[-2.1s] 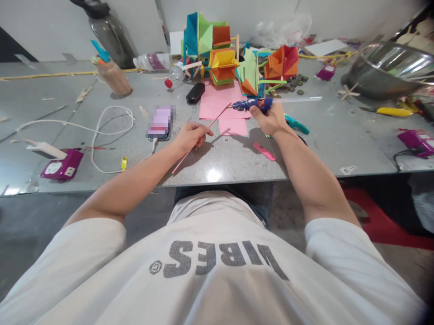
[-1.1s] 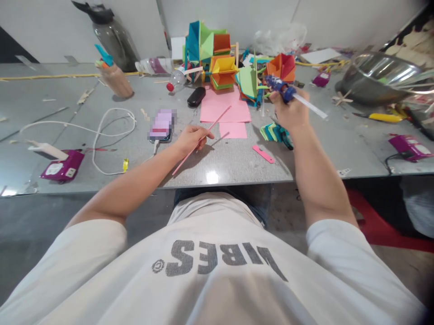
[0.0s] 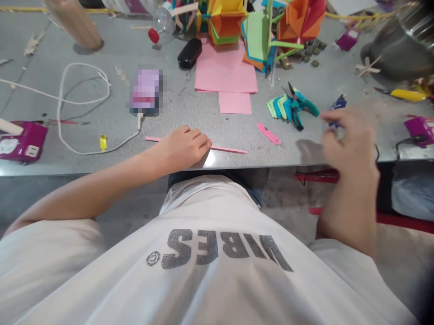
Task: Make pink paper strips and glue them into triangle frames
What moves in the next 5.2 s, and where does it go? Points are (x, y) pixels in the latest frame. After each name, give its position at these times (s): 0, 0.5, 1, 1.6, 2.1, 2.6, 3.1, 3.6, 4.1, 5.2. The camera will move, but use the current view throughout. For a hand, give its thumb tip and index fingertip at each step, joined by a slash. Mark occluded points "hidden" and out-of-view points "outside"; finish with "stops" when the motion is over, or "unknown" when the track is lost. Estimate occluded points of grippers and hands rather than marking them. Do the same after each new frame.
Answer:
narrow folded pink paper strip: (196, 145) (197, 146) (196, 146) (195, 147) (173, 88) (171, 28) (152, 67) (146, 68) (138, 67) (139, 55)
left hand: (202, 147)/(209, 146) (221, 159)/(225, 156) (223, 154)/(225, 154) (221, 144)/(225, 148) (213, 91)/(214, 95) (214, 84)/(208, 96) (213, 77)/(206, 89) (215, 84)/(207, 91) (222, 102)/(213, 103) (210, 84)/(201, 88)
right hand: (322, 133)/(313, 120) (245, 158)/(239, 158) (247, 156)/(241, 156) (241, 151)/(242, 152) (224, 99)/(236, 102) (227, 72)/(237, 84) (220, 85)/(225, 96) (221, 89)/(223, 93) (211, 109)/(222, 108) (231, 83)/(233, 87)

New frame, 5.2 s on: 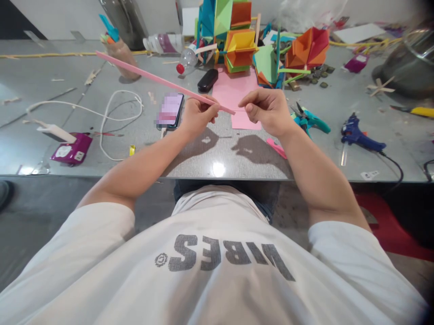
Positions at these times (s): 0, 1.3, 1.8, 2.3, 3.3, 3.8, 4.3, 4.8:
narrow folded pink paper strip: (170, 85) (166, 78) (174, 66) (174, 67) (164, 69) (177, 70) (186, 65) (191, 78)
left hand: (224, 105)/(216, 108) (228, 109)/(221, 113) (233, 115)/(225, 119) (227, 103)/(219, 111) (235, 113)/(225, 119) (234, 112)/(226, 119) (230, 105)/(223, 121) (226, 101)/(219, 117)
right hand: (243, 106)/(244, 108) (227, 123)/(235, 117) (225, 124)/(235, 127) (235, 108)/(241, 110) (224, 120)/(231, 126) (222, 119)/(233, 125) (222, 124)/(231, 130) (224, 129)/(232, 132)

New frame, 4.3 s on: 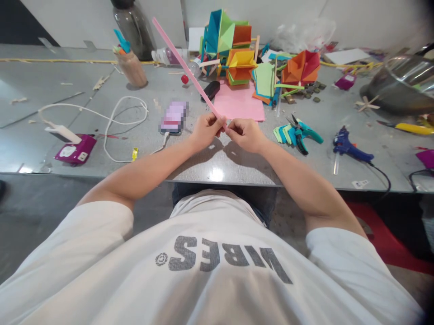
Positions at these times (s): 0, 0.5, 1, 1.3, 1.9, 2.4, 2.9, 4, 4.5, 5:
narrow folded pink paper strip: (192, 78) (196, 89) (201, 75) (203, 80) (194, 99) (195, 92) (197, 82) (211, 69) (249, 52) (244, 55)
left hand: (231, 114)/(223, 128) (227, 111)/(220, 125) (229, 119)/(222, 124) (223, 116)/(221, 124) (210, 91)/(205, 108) (230, 120)/(223, 129) (228, 123)/(224, 130) (227, 124)/(227, 131) (237, 188)/(241, 154) (234, 210)/(254, 184)
right hand: (223, 131)/(231, 137) (225, 136)/(232, 139) (224, 127)/(233, 134) (220, 128)/(232, 134) (221, 136)/(230, 139) (221, 125)/(231, 136) (222, 127)/(231, 136) (227, 118)/(233, 130) (245, 99)/(247, 116) (243, 103)/(246, 118)

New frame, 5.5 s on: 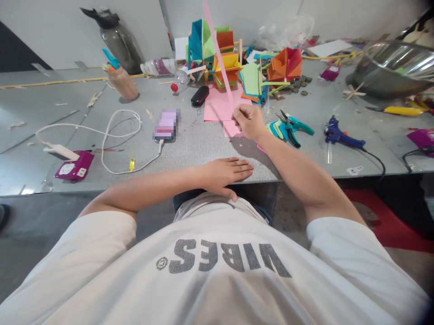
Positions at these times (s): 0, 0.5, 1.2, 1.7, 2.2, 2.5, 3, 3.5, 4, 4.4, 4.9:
narrow folded pink paper strip: (220, 61) (219, 63) (230, 44) (206, 53) (195, 61) (215, 50) (200, 105) (204, 127) (203, 131) (204, 131) (204, 141)
left hand: (240, 203)/(254, 176) (240, 195)/(252, 170) (239, 153)/(244, 128) (246, 151)/(238, 146) unknown
right hand: (228, 107)/(234, 121) (227, 109)/(234, 122) (232, 87)/(232, 110) (226, 102)/(229, 118) (228, 112)/(232, 129) (227, 106)/(229, 121) (213, 139)/(219, 146) (210, 157)/(217, 154) (214, 147)/(213, 144) (218, 143)/(211, 137) (224, 134)/(220, 131)

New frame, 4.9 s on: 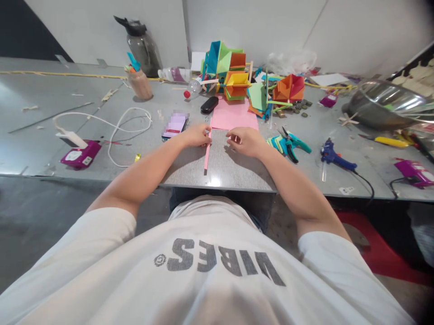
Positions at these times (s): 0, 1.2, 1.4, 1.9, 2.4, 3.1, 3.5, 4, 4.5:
narrow folded pink paper strip: (208, 146) (202, 139) (199, 135) (208, 133) (207, 135) (206, 135) stops
wide pink paper strip: hidden hidden hidden hidden (245, 131) (241, 130) (264, 144) (229, 162) (215, 158)
left hand: (210, 145)/(213, 135) (208, 136)/(209, 133) (204, 130)/(206, 129) (212, 128)/(211, 122) (207, 132)/(209, 133) (220, 139)/(222, 115) (226, 144)/(229, 137) (199, 171)/(203, 178) (197, 176)/(200, 181)
right hand: (228, 142)/(225, 139) (215, 134)/(218, 125) (218, 132)/(221, 113) (224, 132)/(222, 111) (248, 132)/(242, 125) (245, 131)/(248, 131) (286, 135)/(295, 136) (267, 176)/(261, 174) (231, 180)/(231, 183)

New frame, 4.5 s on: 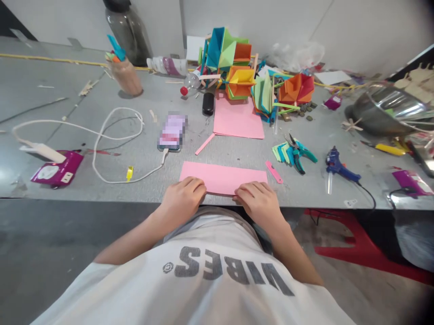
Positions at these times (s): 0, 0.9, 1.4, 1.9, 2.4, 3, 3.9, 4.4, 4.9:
left hand: (200, 191)/(203, 195) (202, 188)/(200, 191) (195, 184)/(188, 189) (189, 183)/(183, 188) (184, 183)/(179, 189) (187, 186)/(187, 188) (205, 188)/(200, 191) (195, 186)/(188, 191) (185, 185)/(180, 190)
right hand: (236, 195)/(236, 197) (242, 193)/(242, 197) (244, 191)/(248, 195) (245, 190)/(253, 197) (244, 191)/(254, 199) (232, 194)/(230, 196) (218, 188)/(222, 191) (224, 188)/(231, 195) (228, 189)/(237, 196)

